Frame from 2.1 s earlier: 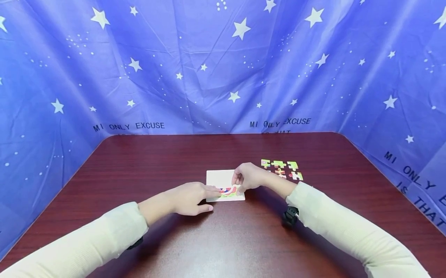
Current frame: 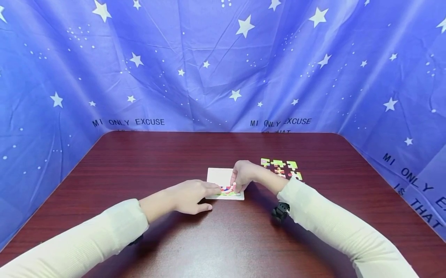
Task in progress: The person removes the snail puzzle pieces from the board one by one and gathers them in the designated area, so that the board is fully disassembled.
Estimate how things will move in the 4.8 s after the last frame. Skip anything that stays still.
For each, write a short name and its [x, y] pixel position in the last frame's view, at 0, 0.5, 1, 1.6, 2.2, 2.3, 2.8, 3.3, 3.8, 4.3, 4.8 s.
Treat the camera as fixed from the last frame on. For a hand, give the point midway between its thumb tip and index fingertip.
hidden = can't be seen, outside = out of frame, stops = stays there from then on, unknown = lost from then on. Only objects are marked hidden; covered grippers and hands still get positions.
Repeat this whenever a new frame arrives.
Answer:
pink and green corner puzzle piece: [236, 190] [238, 190] [244, 190] [257, 190] [278, 192] [282, 192] [299, 191] [300, 188] stops
right hand: [238, 191] [240, 186] [247, 185] [260, 185] [281, 188] [286, 188] [301, 188] [303, 184] [296, 178] [268, 176] [242, 181]

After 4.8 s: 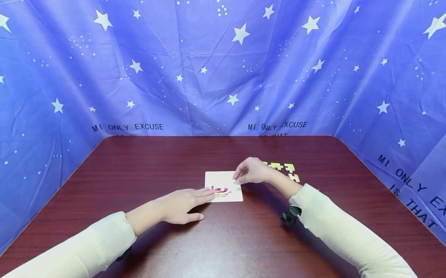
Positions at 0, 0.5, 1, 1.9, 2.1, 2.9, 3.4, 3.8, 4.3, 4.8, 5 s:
purple striped edge puzzle piece: [223, 192] [223, 192] [222, 192] [222, 191] [223, 191] [238, 189] [263, 188] [277, 189] [282, 188] stops
right hand: [239, 183] [227, 193] [228, 194] [227, 190] [228, 190] [243, 186] [267, 186] [282, 188] [287, 186] [281, 182] [269, 181]

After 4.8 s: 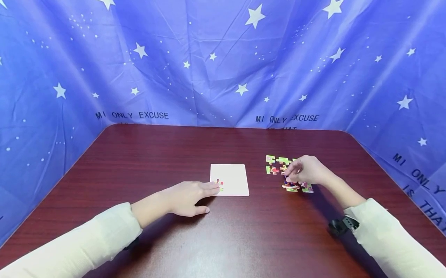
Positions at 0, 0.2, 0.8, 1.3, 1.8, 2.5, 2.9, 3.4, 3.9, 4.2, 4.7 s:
yellow-green corner puzzle piece: [220, 185] [220, 185] [220, 185] [220, 185] [220, 185] [222, 186] [221, 187] [226, 187] [236, 185] [243, 184] [262, 182]
left hand: [218, 201] [218, 199] [218, 196] [215, 182] [211, 184] [211, 186] [211, 186] [214, 187] stops
right hand: [290, 180] [278, 178] [237, 182] [233, 186] [230, 187] [226, 188] [226, 185] [230, 184] [241, 182] [249, 181] [267, 180]

